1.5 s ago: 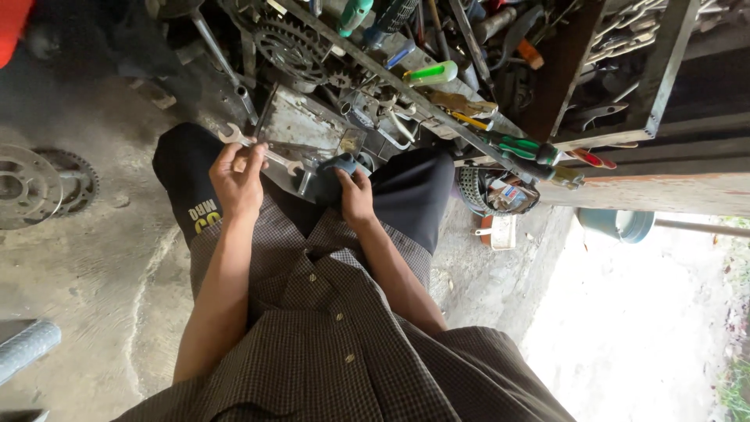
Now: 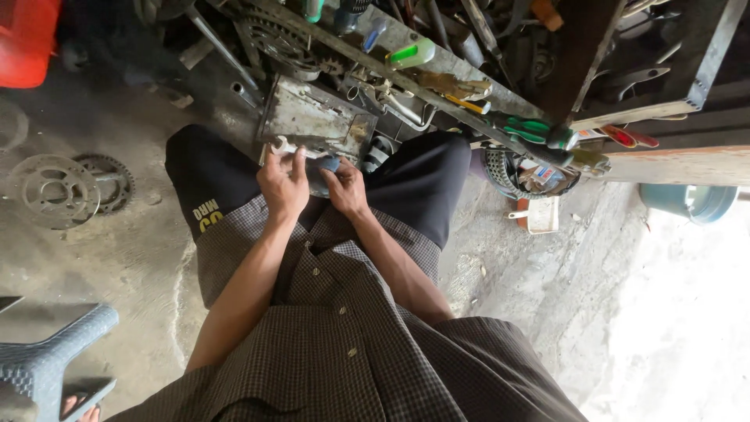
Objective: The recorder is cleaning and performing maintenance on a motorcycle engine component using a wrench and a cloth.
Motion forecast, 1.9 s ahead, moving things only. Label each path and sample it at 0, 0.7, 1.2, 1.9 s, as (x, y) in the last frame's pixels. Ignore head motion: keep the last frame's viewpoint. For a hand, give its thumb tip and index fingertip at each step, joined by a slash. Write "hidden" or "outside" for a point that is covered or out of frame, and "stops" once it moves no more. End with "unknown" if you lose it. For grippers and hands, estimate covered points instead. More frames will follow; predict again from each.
silver open-end wrench: (299, 150) (290, 159) (283, 160) (272, 164)
left hand: (302, 151)/(291, 148) (300, 158)/(300, 154) (291, 155)/(291, 153) (283, 164)/(282, 159)

